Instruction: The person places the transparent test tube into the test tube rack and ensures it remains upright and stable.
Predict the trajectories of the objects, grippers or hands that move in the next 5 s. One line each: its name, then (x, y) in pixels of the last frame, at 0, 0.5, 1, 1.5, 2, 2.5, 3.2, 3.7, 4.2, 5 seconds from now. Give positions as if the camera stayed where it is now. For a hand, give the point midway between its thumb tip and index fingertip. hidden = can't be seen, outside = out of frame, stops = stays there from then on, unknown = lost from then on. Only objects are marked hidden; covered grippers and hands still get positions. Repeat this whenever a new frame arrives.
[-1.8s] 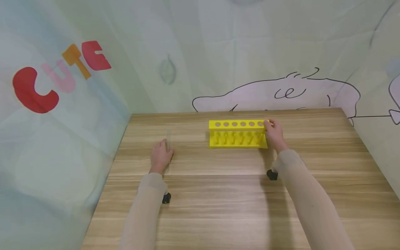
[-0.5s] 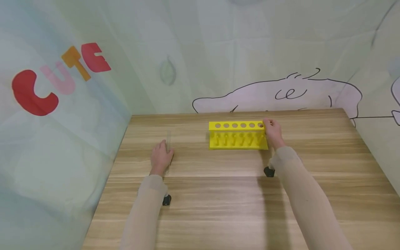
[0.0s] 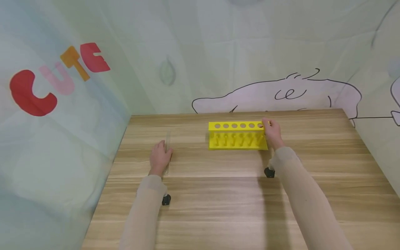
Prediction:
transparent glass test tube: (168, 151) (168, 151) (168, 151) (167, 152) (168, 152) (168, 152) (168, 151) (169, 150) (170, 144) (178, 138)
left hand: (161, 144) (161, 143) (160, 143) (161, 144) (162, 145) (163, 145) (162, 146) (163, 144) (165, 140) (172, 134)

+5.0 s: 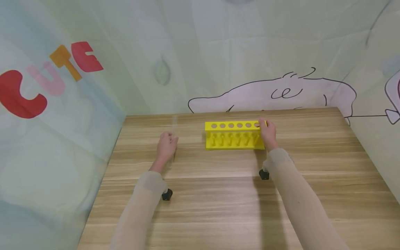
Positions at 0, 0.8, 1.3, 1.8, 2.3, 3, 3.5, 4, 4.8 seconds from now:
transparent glass test tube: (174, 138) (181, 138) (185, 137) (188, 136) (190, 133) (191, 127) (193, 123) (198, 119) (201, 115)
left hand: (168, 135) (177, 134) (181, 134) (185, 130) (187, 126) (188, 122) (190, 117) (194, 114) (196, 109)

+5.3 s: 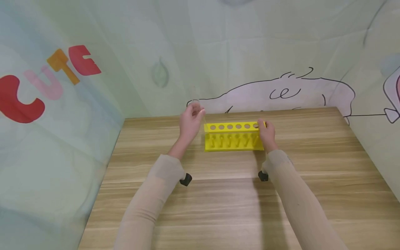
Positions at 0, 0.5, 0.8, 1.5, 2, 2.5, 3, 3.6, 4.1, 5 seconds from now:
transparent glass test tube: (201, 115) (202, 112) (204, 111) (207, 109) (207, 109) (208, 110) (209, 111) (210, 115) (212, 117) (211, 121)
left hand: (196, 109) (197, 107) (199, 107) (201, 105) (203, 106) (205, 108) (205, 109) (207, 113) (208, 114) (208, 117)

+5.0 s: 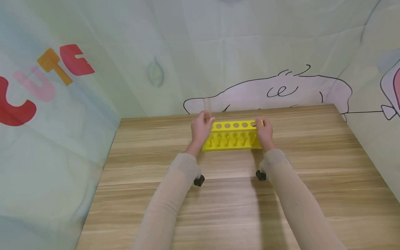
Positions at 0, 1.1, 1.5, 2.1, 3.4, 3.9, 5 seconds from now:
left hand: (205, 117) (205, 119) (205, 120) (205, 121) (204, 121) (197, 125) (179, 137)
right hand: (249, 121) (249, 121) (249, 120) (249, 120) (249, 120) (250, 119) (266, 128)

